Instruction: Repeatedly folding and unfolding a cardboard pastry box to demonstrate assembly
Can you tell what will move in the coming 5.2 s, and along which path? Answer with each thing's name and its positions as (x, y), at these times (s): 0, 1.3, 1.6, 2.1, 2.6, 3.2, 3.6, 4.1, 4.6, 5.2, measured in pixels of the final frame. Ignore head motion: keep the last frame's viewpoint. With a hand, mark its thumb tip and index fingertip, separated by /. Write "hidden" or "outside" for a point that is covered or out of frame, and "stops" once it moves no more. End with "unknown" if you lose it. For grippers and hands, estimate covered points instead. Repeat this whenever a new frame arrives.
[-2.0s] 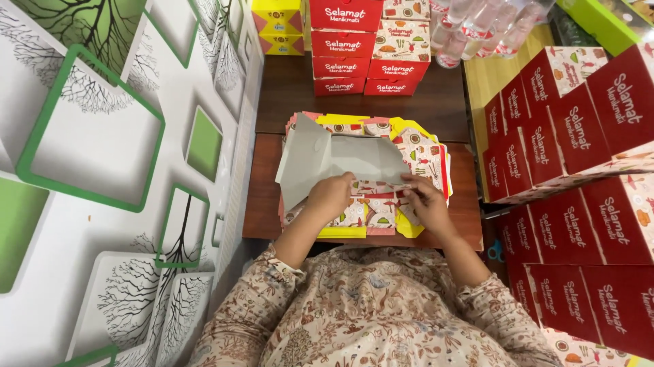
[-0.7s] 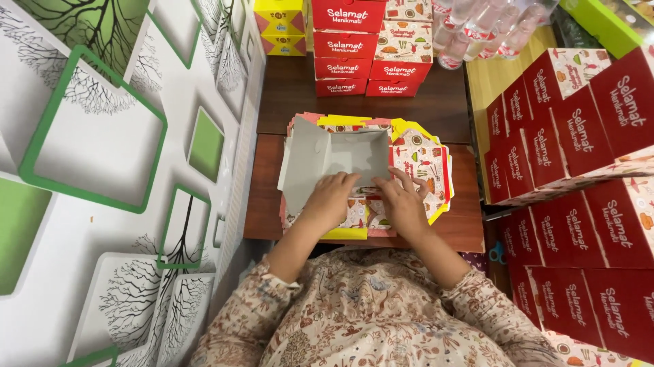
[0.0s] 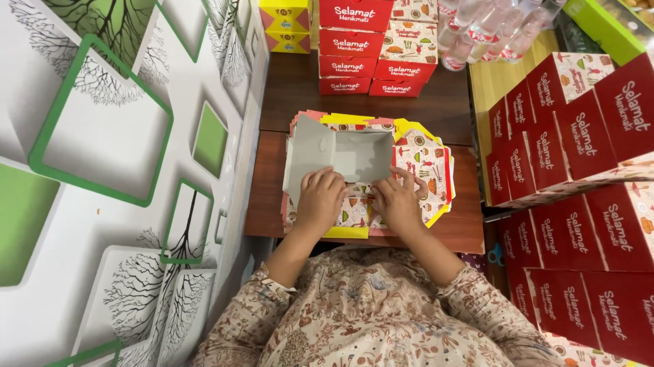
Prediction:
red patterned cardboard pastry box: (352, 161) (371, 177) (366, 166) (367, 184) (376, 172) (374, 173) (372, 176) (372, 176) (372, 176) (442, 71)
left hand: (346, 190)/(344, 191) (340, 157)/(313, 144) (336, 138)/(323, 123) (327, 193)/(335, 167) (335, 190)/(341, 154) (340, 198)/(341, 161) (354, 207)/(342, 169) (348, 207)/(347, 196) (343, 204)/(343, 199) (338, 188)/(333, 170)
right hand: (373, 188)/(375, 186) (412, 155)/(432, 139) (414, 144)/(443, 115) (408, 193)/(402, 183) (411, 191)/(403, 161) (403, 197)/(400, 168) (392, 215)/(400, 172) (394, 208)/(397, 198) (400, 204)/(397, 203) (468, 98)/(464, 101)

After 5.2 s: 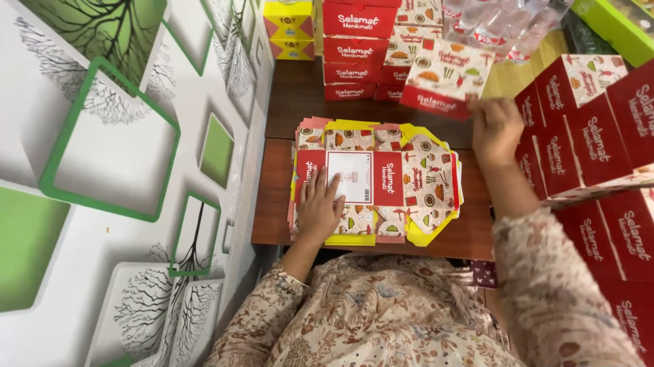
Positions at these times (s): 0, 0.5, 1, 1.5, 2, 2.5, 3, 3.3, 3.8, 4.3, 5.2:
red patterned cardboard pastry box: (448, 76) (430, 37) (423, 36) stops
red patterned cardboard pastry box: (370, 177) (370, 177) (370, 177) (370, 177) (371, 179) (388, 192) (418, 200) (405, 194) (373, 198) (382, 197) (401, 181)
left hand: (344, 195)/(339, 177) (343, 195)/(338, 172) (342, 196)/(337, 175) (343, 194)/(309, 164) (344, 196)/(313, 170) (360, 203)/(303, 159) (388, 233)/(403, 196) (369, 215)/(355, 181) (363, 210)/(336, 168) (388, 214)/(394, 208) (365, 216)/(369, 183)
right hand: (475, 102)/(471, 106) (469, 52)/(462, 46) (443, 93)/(460, 61) (427, 195)/(455, 174) (440, 191)/(466, 173) (476, 183)/(481, 172) (480, 160)/(490, 164) (451, 156)/(472, 131) (379, 214)/(391, 183) (393, 199)/(425, 168) (393, 221)/(411, 174)

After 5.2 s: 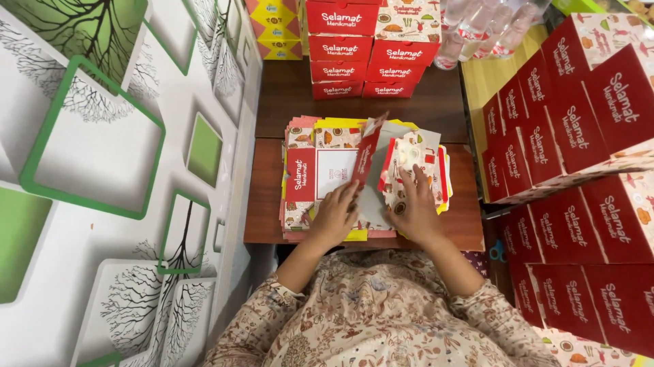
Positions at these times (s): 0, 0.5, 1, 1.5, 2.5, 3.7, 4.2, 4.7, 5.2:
red patterned cardboard pastry box: (390, 175) (366, 166) (366, 165) (366, 164) (365, 154) (358, 156) stops
left hand: (356, 212)/(359, 179) (324, 207)/(307, 177) (323, 221)/(340, 197) (338, 218)/(343, 192) (347, 182)/(331, 190) (340, 184)/(339, 180) (299, 204)/(310, 184) (310, 197)/(314, 193) (342, 188)/(343, 188)
right hand: (384, 216)/(399, 169) (450, 200)/(447, 172) (406, 218)/(399, 203) (409, 189)/(401, 187) (396, 191)/(390, 188) (369, 186)/(363, 187) (367, 181)/(365, 181) stops

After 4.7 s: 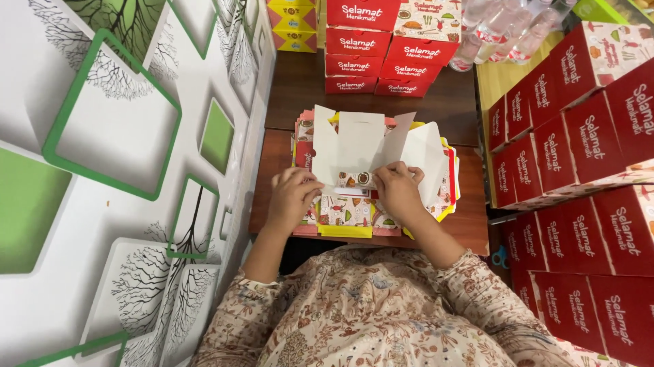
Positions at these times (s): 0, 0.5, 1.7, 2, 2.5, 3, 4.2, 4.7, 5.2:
red patterned cardboard pastry box: (366, 153) (370, 154) (364, 177) (370, 175) (368, 197) (359, 181) (356, 165) stops
left hand: (318, 191)/(323, 188) (351, 185)/(352, 185) (331, 158)/(339, 132) (332, 153)/(352, 136) (361, 153)/(372, 154) (374, 175)/(394, 161) (368, 197)/(374, 190) (339, 217)/(347, 203) (364, 200)/(360, 201)
right hand: (376, 178)/(375, 178) (374, 179)/(372, 180) (387, 212)/(384, 207) (413, 203)/(410, 198) (418, 206)/(415, 196) (422, 207)/(413, 190) (390, 198)/(389, 199) stops

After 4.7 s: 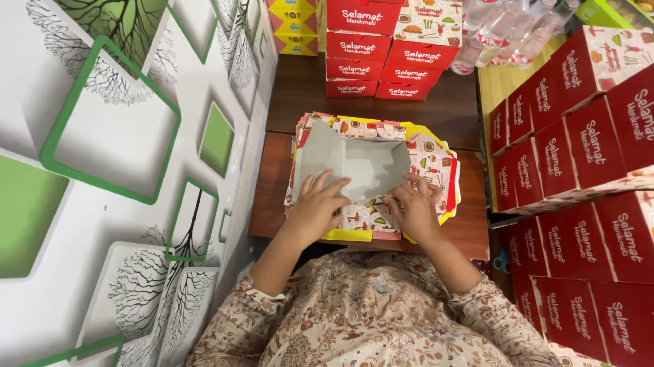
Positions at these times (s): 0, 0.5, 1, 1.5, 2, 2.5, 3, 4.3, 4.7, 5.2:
red patterned cardboard pastry box: (358, 168) (356, 169) (361, 167) (363, 171) (371, 175) (377, 181) (370, 184) (371, 180) stops
left hand: (338, 220)/(347, 207) (364, 203)/(359, 204) (363, 203)/(366, 202) (306, 170)/(275, 170) (333, 160)/(333, 149) (337, 194)/(344, 168) (336, 201)/(332, 165) (332, 200)/(341, 193) (334, 199)/(340, 196) (340, 200)/(348, 194)
right hand: (387, 198)/(390, 198) (384, 200)/(388, 201) (384, 203)/(385, 198) (402, 171)/(401, 164) (417, 153)/(442, 126) (411, 196)/(413, 168) (403, 207)/(403, 176) (391, 214)/(394, 206) (391, 212)/(392, 210) (397, 211)/(398, 206)

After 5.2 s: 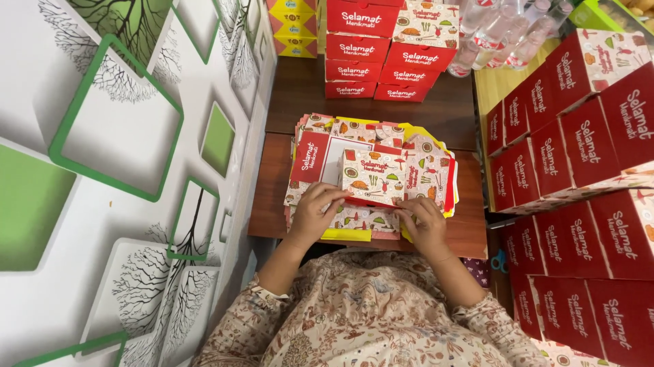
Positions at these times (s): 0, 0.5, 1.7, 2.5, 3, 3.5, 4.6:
left hand: (341, 200)/(349, 194) (338, 202)/(346, 196) (351, 195)/(349, 180) (349, 199)/(348, 195) (358, 204)/(348, 192) (352, 204)/(352, 190) (347, 206)/(348, 194)

